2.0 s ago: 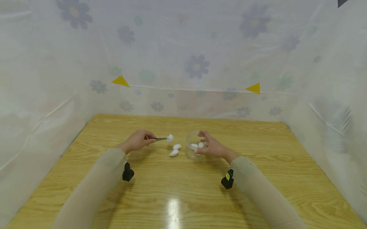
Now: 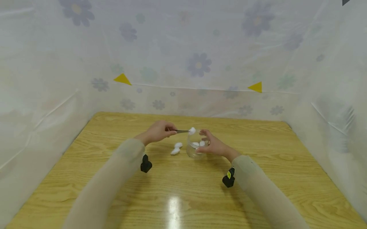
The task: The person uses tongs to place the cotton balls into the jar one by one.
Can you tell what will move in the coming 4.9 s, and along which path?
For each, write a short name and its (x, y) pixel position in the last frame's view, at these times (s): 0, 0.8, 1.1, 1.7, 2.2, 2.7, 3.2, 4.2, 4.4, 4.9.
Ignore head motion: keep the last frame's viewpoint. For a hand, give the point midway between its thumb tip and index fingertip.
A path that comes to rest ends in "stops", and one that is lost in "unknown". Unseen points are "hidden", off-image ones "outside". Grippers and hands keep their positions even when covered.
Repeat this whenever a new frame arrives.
metal tongs: (179, 131) (183, 131) (185, 131) (185, 133) (186, 133) (183, 131) (172, 132) (163, 147) stops
white cotton ball: (192, 130) (196, 131) (198, 131) (198, 132) (199, 134) hidden hidden hidden hidden hidden
left hand: (179, 133) (183, 133) (184, 133) (185, 134) (185, 135) (183, 133) (172, 134) (163, 149) stops

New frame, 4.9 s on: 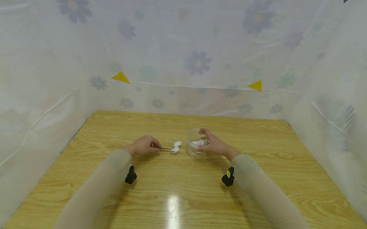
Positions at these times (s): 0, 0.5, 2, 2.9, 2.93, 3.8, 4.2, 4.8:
metal tongs: (163, 148) (162, 146) (161, 139) (163, 134) (163, 134) (171, 130) (175, 130) (179, 131)
white cotton ball: (175, 150) (174, 149) (176, 139) (177, 134) (177, 133) (185, 129) (190, 129) (194, 130)
left hand: (162, 150) (161, 148) (161, 141) (163, 136) (163, 136) (171, 132) (175, 132) (179, 132)

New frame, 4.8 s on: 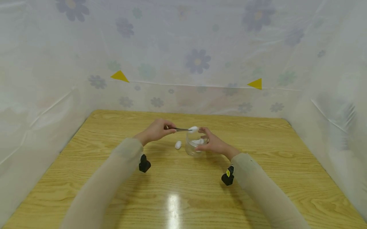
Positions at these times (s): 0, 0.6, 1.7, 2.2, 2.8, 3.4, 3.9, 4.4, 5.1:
metal tongs: (178, 130) (182, 130) (183, 132) (180, 130) (170, 131) (168, 139) (167, 143) (165, 143) (164, 138)
white cotton ball: (193, 129) (196, 130) (195, 139) hidden hidden hidden hidden hidden hidden
left hand: (178, 131) (181, 132) (184, 134) (180, 132) (170, 134) (168, 140) (167, 144) (165, 145) (164, 140)

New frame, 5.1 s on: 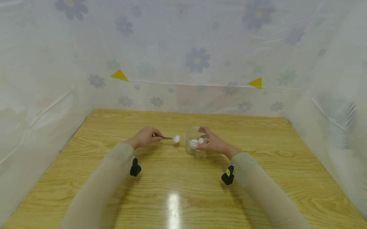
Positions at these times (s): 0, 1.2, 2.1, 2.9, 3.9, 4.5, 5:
metal tongs: (164, 137) (165, 130) (174, 127) (181, 127) (183, 131) (183, 129) (174, 127)
white cotton ball: (177, 139) (178, 130) (187, 127) (194, 128) (196, 132) hidden hidden
left hand: (164, 139) (165, 132) (173, 129) (180, 129) (183, 133) (183, 131) (177, 127)

